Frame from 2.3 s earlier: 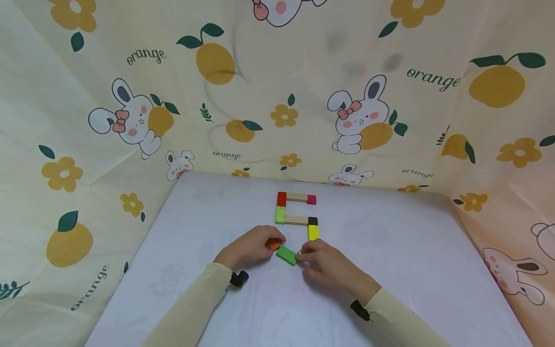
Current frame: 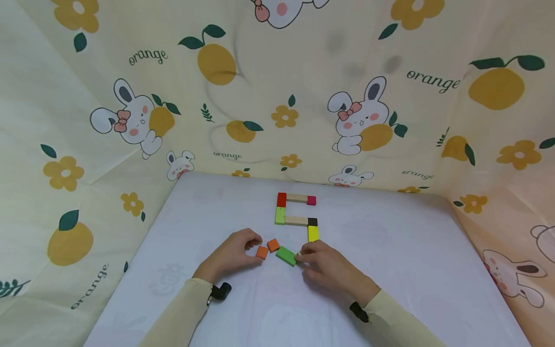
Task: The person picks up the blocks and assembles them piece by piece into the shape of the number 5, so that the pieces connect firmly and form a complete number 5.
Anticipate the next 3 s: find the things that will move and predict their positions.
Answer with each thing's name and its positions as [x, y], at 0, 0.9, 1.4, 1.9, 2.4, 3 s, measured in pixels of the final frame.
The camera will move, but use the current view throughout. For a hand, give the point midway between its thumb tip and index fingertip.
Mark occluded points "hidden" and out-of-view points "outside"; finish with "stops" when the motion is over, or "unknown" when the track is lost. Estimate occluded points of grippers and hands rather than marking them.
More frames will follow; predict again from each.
small orange square block: [262, 253] [260, 240] [264, 235] stops
left hand: [268, 251] [265, 241] [269, 234] [273, 233] stops

